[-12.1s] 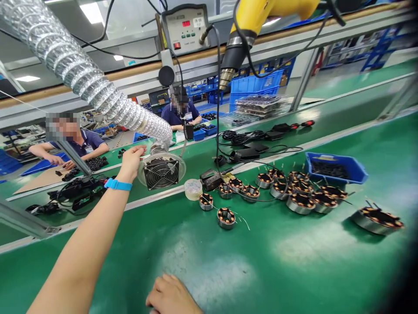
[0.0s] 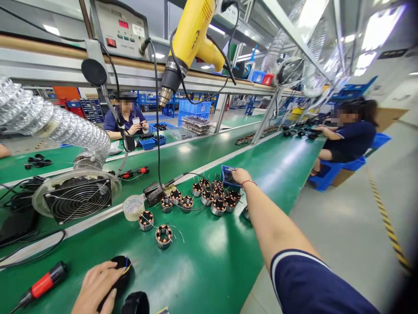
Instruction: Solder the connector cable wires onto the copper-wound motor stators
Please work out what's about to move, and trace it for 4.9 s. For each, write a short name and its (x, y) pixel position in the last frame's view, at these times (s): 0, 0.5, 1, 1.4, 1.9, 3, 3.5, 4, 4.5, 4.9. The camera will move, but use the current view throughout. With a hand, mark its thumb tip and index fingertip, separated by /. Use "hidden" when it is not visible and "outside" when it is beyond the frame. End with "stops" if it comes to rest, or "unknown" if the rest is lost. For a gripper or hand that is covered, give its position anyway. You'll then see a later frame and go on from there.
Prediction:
black cable harness with red connectors and round caps: (59, 283) outside outside outside outside outside outside outside outside outside
small black heat-shrink sleeves: hidden (167, 201) (108, 269) (110, 266) (107, 268) (113, 259) (114, 258) (114, 257) (116, 265) (107, 273)
left hand: (115, 288)/(124, 271) (115, 277)/(119, 267) (102, 275)/(109, 267) (101, 269)/(105, 273) (107, 270)/(109, 274) (105, 275)/(110, 276) (106, 275)/(111, 277) (107, 274)/(113, 274) (113, 274)/(119, 278) (101, 270)/(105, 274)
right hand: (227, 171)/(229, 171) (165, 201)/(162, 205) (107, 273)/(101, 285) (110, 272)/(111, 273) (105, 270)/(107, 267) (113, 257)/(117, 254) (114, 255)/(118, 252) (114, 255)/(119, 252) (114, 265)/(117, 264) (107, 271)/(111, 267)

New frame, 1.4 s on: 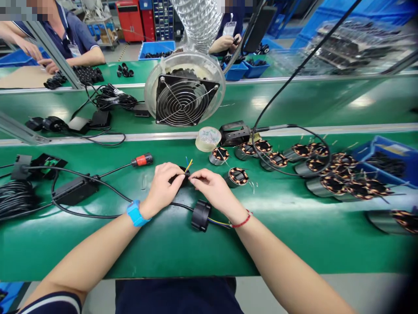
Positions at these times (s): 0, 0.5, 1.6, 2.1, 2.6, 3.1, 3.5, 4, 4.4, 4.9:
small black heat-shrink sleeves: (189, 176) (191, 176) (197, 173) (197, 173) (198, 172) (198, 179) (189, 180) (197, 176) (197, 179) (192, 180)
left hand: (183, 175)/(185, 179) (188, 177)/(189, 181) (187, 180)/(190, 183) (188, 181)/(191, 184) (188, 181)/(191, 183) (191, 183)/(194, 188) (185, 175)/(185, 180) (193, 188)/(195, 194) (195, 188)/(196, 196) (193, 184)/(187, 190)
right hand: (191, 180)/(189, 182) (191, 177)/(190, 176) (200, 172)/(199, 171) (200, 171)/(200, 170) (200, 171)/(201, 171) (197, 178)/(197, 178) (191, 179)/(191, 177) (199, 174)/(199, 173) (199, 176)/(198, 176) (194, 179)/(192, 179)

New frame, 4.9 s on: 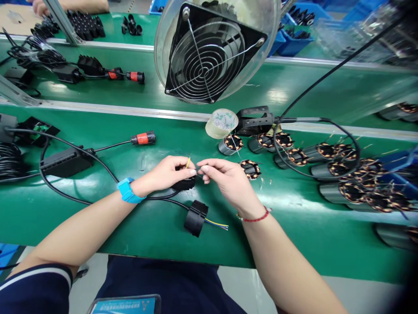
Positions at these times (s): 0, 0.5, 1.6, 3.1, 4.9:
black cable harness with red connectors and round caps: (72, 162) (70, 163) (70, 164) (65, 166) (159, 148)
small black heat-shrink sleeves: (199, 167) (203, 166) (208, 158) (192, 168) hidden
left hand: (198, 172)/(191, 177) (204, 184)/(198, 192) (199, 177)/(197, 179) (190, 174)/(187, 167) (193, 185)/(200, 183)
right hand: (201, 166)/(198, 165) (206, 163)/(206, 161) (212, 156)/(209, 155) (189, 170)/(189, 171) outside

